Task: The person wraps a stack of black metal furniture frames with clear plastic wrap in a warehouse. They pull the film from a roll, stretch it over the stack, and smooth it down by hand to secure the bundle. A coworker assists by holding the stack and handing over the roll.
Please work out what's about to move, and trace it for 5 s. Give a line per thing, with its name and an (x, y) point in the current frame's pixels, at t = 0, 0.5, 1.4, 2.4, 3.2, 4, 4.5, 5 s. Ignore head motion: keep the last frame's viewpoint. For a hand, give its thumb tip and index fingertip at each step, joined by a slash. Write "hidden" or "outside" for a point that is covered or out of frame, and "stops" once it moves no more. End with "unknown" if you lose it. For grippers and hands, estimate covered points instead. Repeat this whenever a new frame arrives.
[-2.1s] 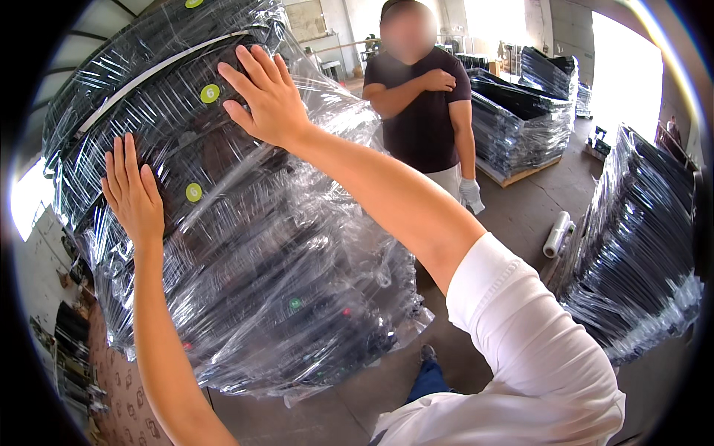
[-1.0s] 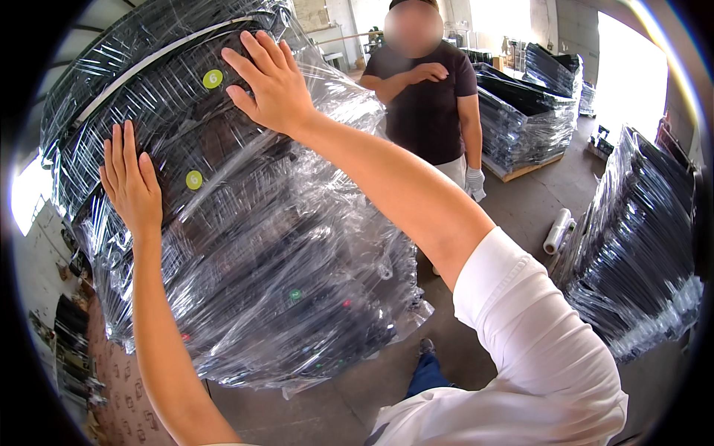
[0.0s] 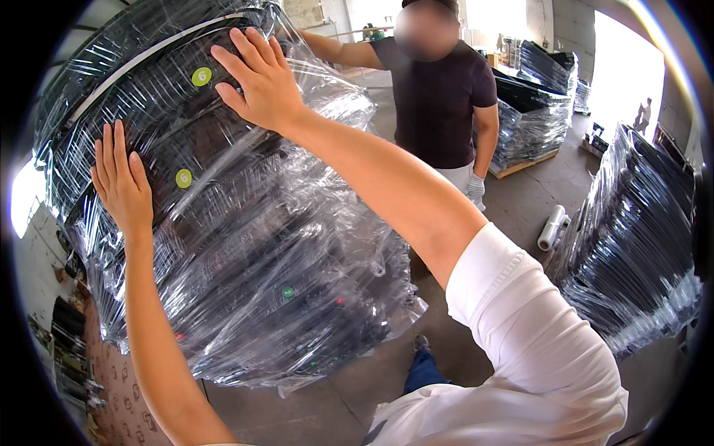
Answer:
right hand: (218, 91)/(216, 53) (218, 90)/(215, 53) (218, 91)/(217, 53) (200, 75)/(191, 34) (140, 60)/(148, 22) (202, 117)/(183, 89) (205, 129)/(172, 102) (243, 227)/(212, 220)

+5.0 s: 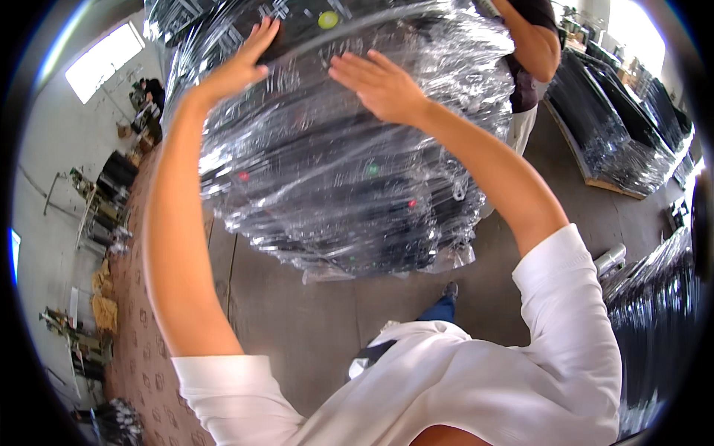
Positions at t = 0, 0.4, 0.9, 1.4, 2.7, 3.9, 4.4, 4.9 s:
left hand: (269, 64)/(276, 25) (277, 155)/(300, 115) (253, 150)/(299, 120) (320, 209)/(344, 181) (328, 268)/(338, 241) (327, 249)/(332, 240) (322, 242)/(326, 242) (341, 238)/(343, 238)
right hand: (364, 88)/(337, 71) (373, 85)/(340, 67) (386, 160)/(349, 159) (392, 153)/(354, 151) (396, 212)/(366, 198) (372, 223)/(354, 204) (369, 221)/(357, 202) (390, 213)/(367, 202)

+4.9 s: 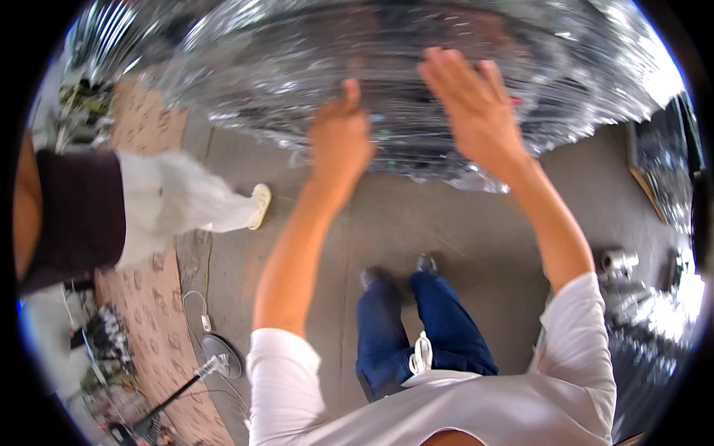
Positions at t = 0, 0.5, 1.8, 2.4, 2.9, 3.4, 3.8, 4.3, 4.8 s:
left hand: (349, 128)/(353, 129) (349, 122)/(352, 128) (355, 146)/(356, 153) (368, 165)/(366, 169) (370, 170)/(371, 174) (371, 177)/(371, 180) (382, 182)/(384, 182) (416, 188)/(419, 177) (424, 176)/(422, 163)
right hand: (464, 106)/(426, 68) (459, 96)/(446, 59) (440, 156)/(420, 153) (441, 155)/(420, 147) (441, 165)/(416, 160) (438, 170)/(421, 166) (450, 180)/(445, 176) (458, 182)/(451, 180) (449, 187)/(443, 179)

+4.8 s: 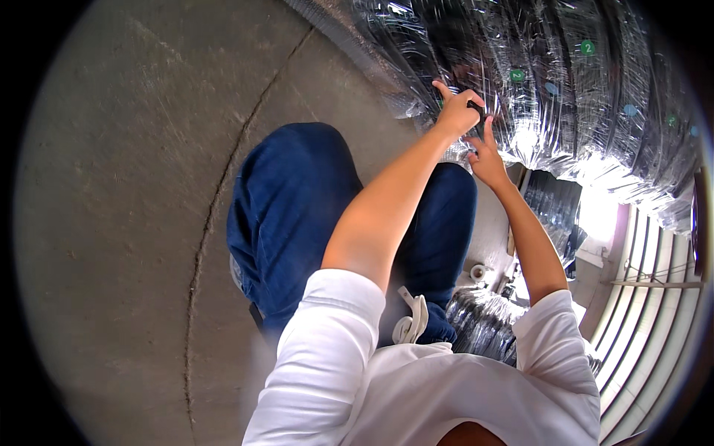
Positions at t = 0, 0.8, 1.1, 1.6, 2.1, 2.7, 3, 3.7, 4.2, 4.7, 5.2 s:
left hand: (474, 118)/(484, 102) (400, 112)/(422, 84) (422, 145)/(440, 122) (419, 329)/(428, 310) unknown
right hand: (473, 152)/(468, 136) (388, 105)/(392, 88) (378, 108)/(382, 95) (463, 258)/(449, 249) unknown

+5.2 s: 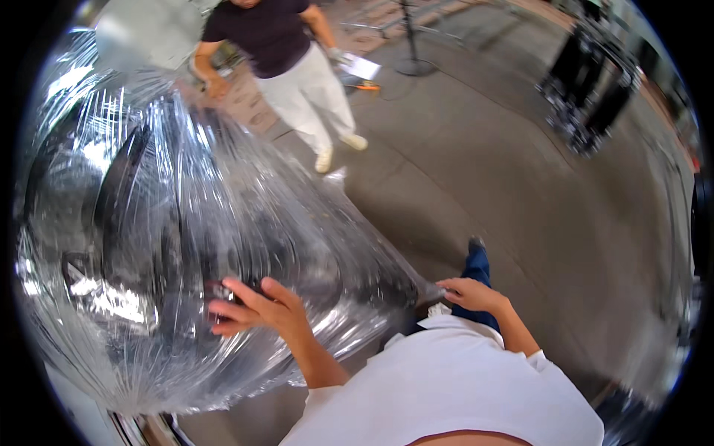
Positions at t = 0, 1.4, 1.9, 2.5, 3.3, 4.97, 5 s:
right hand: (448, 295)/(441, 285) (254, 100)/(213, 89) (110, 137)/(77, 115) (110, 130)/(83, 128) (185, 161)/(170, 167) (253, 195)/(249, 210) (253, 194)/(249, 210)

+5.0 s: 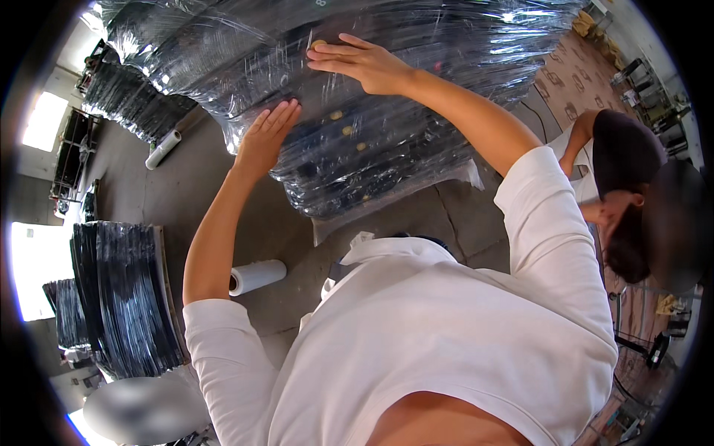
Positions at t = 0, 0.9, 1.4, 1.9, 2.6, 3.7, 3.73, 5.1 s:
left hand: (276, 140)/(298, 109) (278, 141)/(296, 109) (312, 181)/(317, 152) (315, 172)/(315, 151) (328, 175)/(331, 162) (337, 198)/(342, 182) (338, 198)/(343, 183) (329, 214)/(339, 202)
right hand: (351, 67)/(312, 65) (365, 139)/(350, 135) (377, 141)/(377, 145) (388, 155)/(391, 162) (371, 175)/(374, 181) (386, 182)/(389, 186) (386, 181)/(389, 185) (373, 191)/(358, 188)

